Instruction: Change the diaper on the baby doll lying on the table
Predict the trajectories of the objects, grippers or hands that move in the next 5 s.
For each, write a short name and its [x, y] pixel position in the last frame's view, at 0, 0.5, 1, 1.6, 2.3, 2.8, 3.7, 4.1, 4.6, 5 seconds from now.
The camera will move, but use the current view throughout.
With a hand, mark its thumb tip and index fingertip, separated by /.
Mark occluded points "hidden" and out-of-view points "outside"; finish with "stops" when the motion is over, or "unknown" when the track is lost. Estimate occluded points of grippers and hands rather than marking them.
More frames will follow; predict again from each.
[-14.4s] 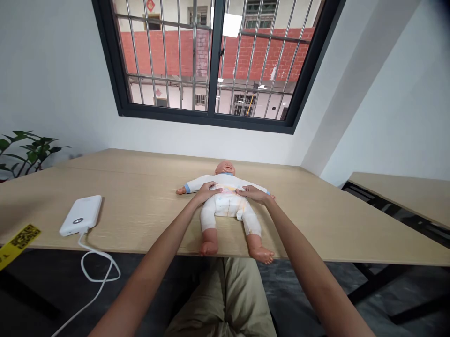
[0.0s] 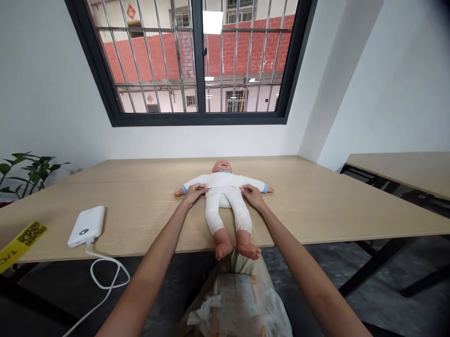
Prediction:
white diaper with orange trim: [238, 305] [238, 305] [238, 305] [238, 305] [238, 305] [238, 305] [238, 305] [244, 317] [256, 326] [262, 276]
left hand: [210, 190]/[206, 189] [207, 190]/[202, 189] [202, 187]/[199, 188] [205, 192]/[203, 192] [203, 192]/[204, 190] [203, 193]/[203, 191] [200, 196]/[207, 191] [209, 311]/[233, 308] [236, 294]/[250, 293] [245, 238]/[244, 240]
right hand: [241, 189]/[240, 189] [243, 193]/[241, 189] [249, 188]/[251, 188] [243, 193]/[243, 192] [244, 192]/[243, 190] [242, 192]/[243, 189] [252, 191]/[249, 190] [305, 243]/[302, 241] [307, 252]/[302, 247] [300, 295]/[286, 253]

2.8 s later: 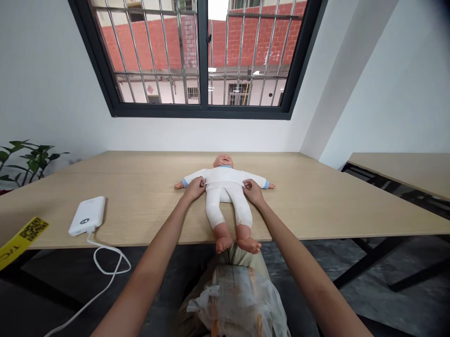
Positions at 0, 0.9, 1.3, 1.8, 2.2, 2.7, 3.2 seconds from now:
white diaper with orange trim: [238, 298] [238, 298] [242, 307] [254, 316] [262, 270] [262, 266] [262, 271]
left hand: [203, 188]/[204, 186] [201, 190]/[208, 186] [208, 301]/[231, 299] [236, 286]/[249, 286] [247, 233]/[245, 235] [249, 236]/[246, 221] [236, 231]/[232, 229]
right hand: [243, 188]/[244, 184] [253, 186]/[251, 186] [307, 239]/[303, 238] [307, 249]/[302, 243] [299, 289]/[286, 248] [269, 256]/[261, 249] [274, 254]/[264, 239]

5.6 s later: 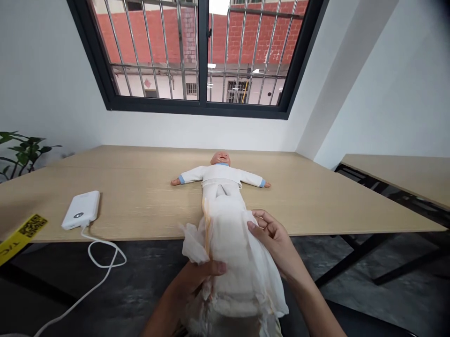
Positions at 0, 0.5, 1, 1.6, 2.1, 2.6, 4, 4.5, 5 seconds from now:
baby doll in white outfit: [221, 182] [221, 182] [221, 182] [221, 182] [221, 182] [223, 181] [226, 173] [222, 179] [221, 178]
white diaper with orange trim: [233, 267] [229, 263] [239, 265] [287, 268] hidden hidden hidden hidden [223, 211]
right hand: [249, 222]/[247, 215] [249, 244]/[270, 199] [259, 239]/[252, 239] [298, 238]/[294, 234] unknown

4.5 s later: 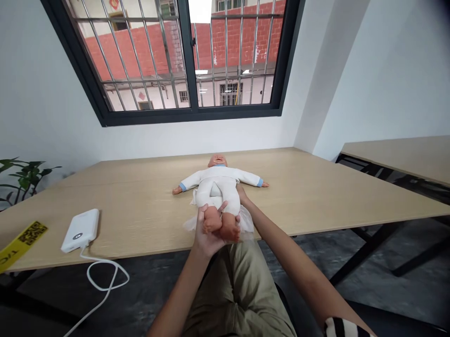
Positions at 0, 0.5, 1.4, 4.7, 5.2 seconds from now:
white diaper with orange trim: hidden [221, 217] [221, 217] [222, 192] [222, 191]
left hand: [210, 203]/[229, 201] [213, 208]/[229, 210] [199, 212]/[196, 211] [232, 186]/[231, 172] [233, 189]/[238, 183]

